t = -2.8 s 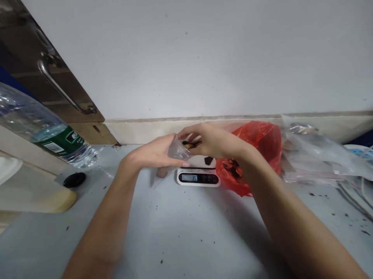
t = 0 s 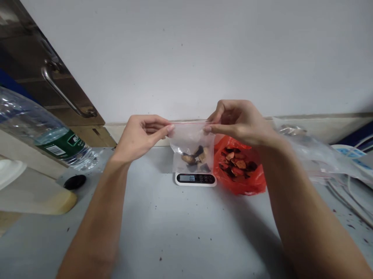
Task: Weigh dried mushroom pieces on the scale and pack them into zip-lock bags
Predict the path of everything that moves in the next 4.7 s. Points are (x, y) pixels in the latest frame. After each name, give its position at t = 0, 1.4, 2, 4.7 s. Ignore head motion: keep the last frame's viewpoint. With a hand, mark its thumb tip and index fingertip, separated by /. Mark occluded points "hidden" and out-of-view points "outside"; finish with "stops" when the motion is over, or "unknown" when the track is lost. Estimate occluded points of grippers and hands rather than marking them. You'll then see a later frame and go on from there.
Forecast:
clear zip-lock bag: (192, 147) (193, 148) (304, 98) hidden
left hand: (179, 127)/(174, 131) (172, 130)/(169, 138) (268, 133)/(279, 135) (242, 150)/(248, 153)
right hand: (197, 132)/(217, 128) (213, 129)/(222, 135) (311, 102)/(284, 95) unknown

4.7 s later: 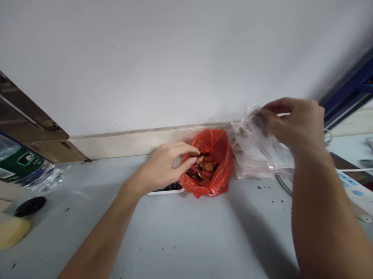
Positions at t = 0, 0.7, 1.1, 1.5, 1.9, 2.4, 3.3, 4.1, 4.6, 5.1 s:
clear zip-lock bag: hidden (191, 159) (152, 145) (159, 154) (162, 153) (169, 148) (196, 146) (188, 135) (133, 163) (118, 172)
left hand: (194, 158)/(201, 159) (182, 152)/(169, 121) (158, 143)/(145, 128) (171, 152)/(164, 145) (173, 162)/(177, 168) (167, 151)/(170, 156) (178, 134)/(165, 119) (180, 133)/(173, 125) (135, 135)/(132, 142) (109, 157)/(110, 158)

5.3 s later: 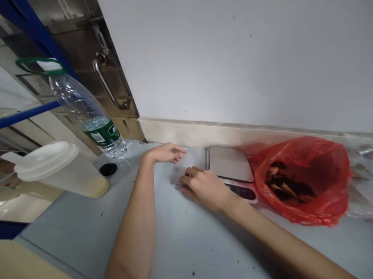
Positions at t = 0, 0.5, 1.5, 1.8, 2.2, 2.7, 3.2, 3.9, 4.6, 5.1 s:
clear zip-lock bag: (186, 164) (195, 171) (224, 167) stops
clear zip-lock bag: hidden hidden outside outside outside (273, 153) (276, 164) (274, 160) (282, 155) (306, 142)
left hand: (184, 157)/(186, 155) (199, 155)/(203, 150) (319, 169)/(320, 179) (324, 172)/(324, 182) (368, 144)/(342, 136) (244, 131)/(231, 112) (293, 175)/(278, 175) (266, 165)/(277, 175) (291, 151)/(294, 159) (279, 125)/(253, 112)
right hand: (181, 187)/(182, 186) (261, 172)/(247, 173) outside outside outside (319, 166)/(330, 173) (294, 173)/(306, 180) (289, 169)/(296, 174) (287, 165)/(276, 165) (350, 177)/(302, 148)

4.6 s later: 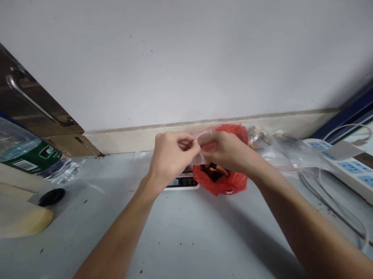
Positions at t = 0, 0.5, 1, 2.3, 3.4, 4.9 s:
clear zip-lock bag: (197, 147) (213, 133) (225, 132) (227, 118) (213, 123) (132, 175)
left hand: (198, 144)/(201, 150) (187, 124)/(178, 115) (211, 119)/(214, 118) (218, 148)/(213, 141) (207, 133)/(186, 107) (142, 166)/(147, 160)
right hand: (204, 154)/(197, 156) (228, 155)/(213, 139) (231, 150)/(229, 142) (228, 146)/(231, 149) (228, 142)/(228, 141) (151, 188)/(152, 192)

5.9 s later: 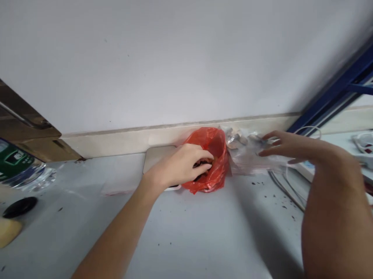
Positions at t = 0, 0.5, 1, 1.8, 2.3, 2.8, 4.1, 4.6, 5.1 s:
clear zip-lock bag: (265, 149) (287, 146) (213, 138) (168, 146) (165, 149) (170, 146) (189, 139) (199, 133) (187, 119)
left hand: (207, 165)/(212, 168) (213, 158)/(219, 158) (190, 121)/(181, 134) (166, 143)/(158, 132) (172, 155)/(172, 162) (162, 145)/(163, 150) (181, 127)/(170, 109) (190, 121)/(188, 109) (165, 112)/(162, 115)
right hand: (256, 149)/(259, 141) (286, 136)/(283, 131) (222, 115)/(220, 121) (172, 158)/(184, 158) (170, 157)/(180, 160) (185, 144)/(188, 144) (218, 155)/(231, 155) (212, 133)/(217, 137) (198, 138)/(209, 138)

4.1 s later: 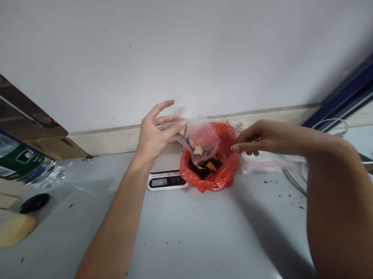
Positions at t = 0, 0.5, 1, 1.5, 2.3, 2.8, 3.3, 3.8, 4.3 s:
clear zip-lock bag: (197, 136) (208, 129) (195, 114) (117, 177) (124, 177) (131, 175) stops
clear zip-lock bag: hidden hidden hidden hidden hidden hidden (280, 148) (301, 132) (196, 128)
left hand: (188, 122)/(175, 103) (198, 116)/(195, 102) (170, 107)/(167, 110) (111, 147)/(114, 158) (143, 169)/(144, 155) (156, 149)/(160, 136) (208, 148)/(215, 151) (208, 138)/(211, 128) (183, 129)/(175, 111)
right hand: (228, 152)/(242, 152) (222, 128)/(226, 132) (206, 134)/(217, 134) (131, 149)/(128, 153) (134, 198)/(129, 200) (218, 144)/(222, 150) unknown

